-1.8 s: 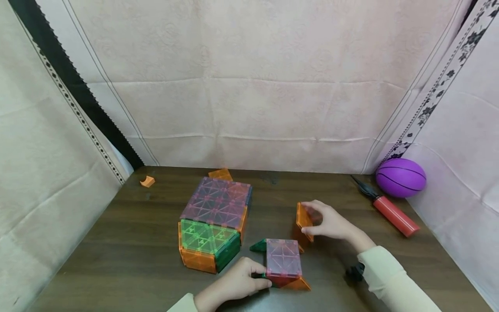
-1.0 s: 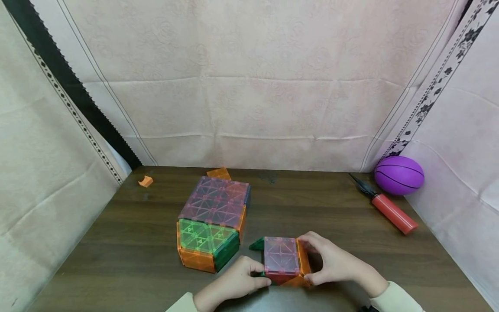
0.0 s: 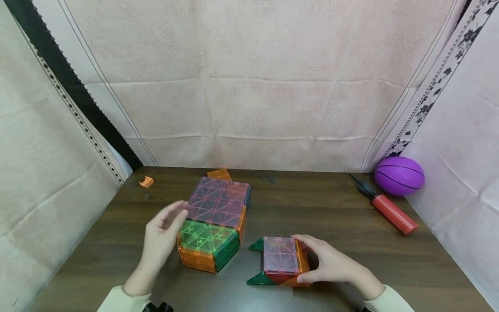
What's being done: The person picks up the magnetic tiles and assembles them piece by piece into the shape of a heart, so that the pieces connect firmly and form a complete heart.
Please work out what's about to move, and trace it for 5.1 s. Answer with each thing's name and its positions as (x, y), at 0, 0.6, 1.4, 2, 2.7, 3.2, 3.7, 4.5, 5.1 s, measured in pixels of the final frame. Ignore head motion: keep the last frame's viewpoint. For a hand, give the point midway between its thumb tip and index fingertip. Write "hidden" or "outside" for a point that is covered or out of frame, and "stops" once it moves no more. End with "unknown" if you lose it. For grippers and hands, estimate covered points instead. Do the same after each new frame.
large purple and green magnetic tile box: (214, 221) (215, 220) (254, 207) (260, 204) stops
small multicolored magnetic tile box: (280, 261) (280, 264) (282, 273) stops
orange square magnetic tile: (302, 261) (303, 262) (306, 271) (306, 274) (306, 274) (306, 274) (306, 273) stops
orange square magnetic tile: (219, 175) (219, 175) (219, 175) (221, 176) (212, 189) (203, 201) (200, 210) (235, 271) (252, 271)
left hand: (187, 208) (189, 206) (233, 188) (222, 176) (211, 195) (203, 200) (200, 209) (239, 266) (256, 270)
right hand: (292, 256) (292, 258) (295, 267) stops

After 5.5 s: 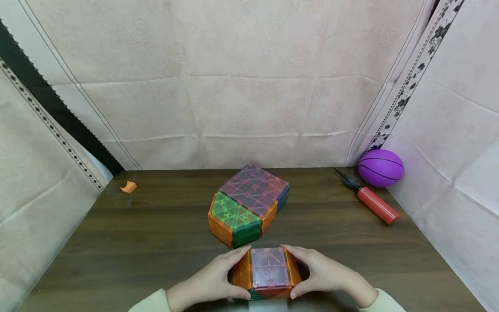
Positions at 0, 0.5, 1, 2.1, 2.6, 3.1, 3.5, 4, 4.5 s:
small multicolored magnetic tile box: (269, 272) (269, 273) (264, 267) (264, 272) (274, 260) (287, 239) (288, 238) (287, 237) (287, 227)
orange square magnetic tile: (242, 271) (242, 272) (239, 270) (238, 276) (252, 270) (272, 254) (273, 253) (273, 252) (275, 242)
left hand: (250, 268) (248, 272) (243, 265) (239, 263) (256, 260) (265, 238) (264, 237) (256, 227) (259, 222)
right hand: (283, 267) (284, 269) (278, 263) (282, 260) (292, 250) (305, 232) (304, 233) (304, 231) (303, 221)

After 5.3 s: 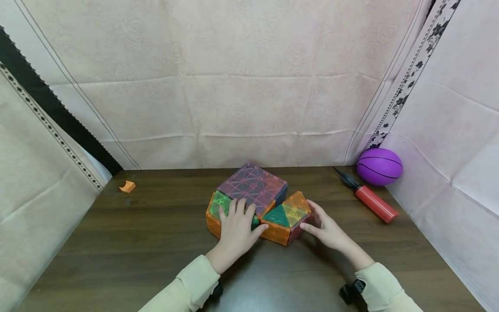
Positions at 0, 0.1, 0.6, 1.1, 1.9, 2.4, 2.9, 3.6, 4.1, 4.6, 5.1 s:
large purple and green magnetic tile box: (246, 197) (246, 197) (246, 197) (246, 197) (240, 201) (240, 203) (238, 206) (234, 207) (237, 206) (250, 214) (246, 220)
small multicolored magnetic tile box: (286, 217) (286, 216) (282, 211) (281, 211) (278, 219) (252, 243) (229, 247) (230, 247) (231, 245) (219, 235) (203, 226)
orange square magnetic tile: hidden hidden hidden hidden hidden (276, 248) (248, 262) (248, 263) (248, 262) (224, 260) (199, 250)
orange square magnetic tile: (275, 233) (275, 233) (275, 230) (275, 230) (267, 236) (229, 249) (202, 241) (202, 239) hidden hidden hidden
left hand: (260, 216) (260, 216) (258, 214) (230, 210) (219, 221) (202, 203) (203, 190) (201, 233) (206, 231) (207, 213) (204, 200)
right hand: (302, 212) (301, 210) (297, 206) (294, 183) (281, 190) (274, 223) (260, 246) (271, 192) (270, 196) (283, 218) (274, 244)

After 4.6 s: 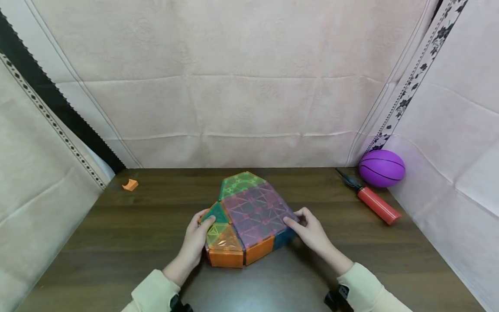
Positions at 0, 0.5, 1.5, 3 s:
large purple and green magnetic tile box: (255, 214) (251, 219) (251, 219) (248, 222)
small multicolored magnetic tile box: (221, 234) (206, 225) (205, 223) (217, 192)
orange square magnetic tile: (227, 259) (202, 249) (200, 248) (201, 217)
left hand: (211, 212) (208, 199) (195, 235) unknown
right hand: (286, 218) (277, 244) (268, 185) (282, 206)

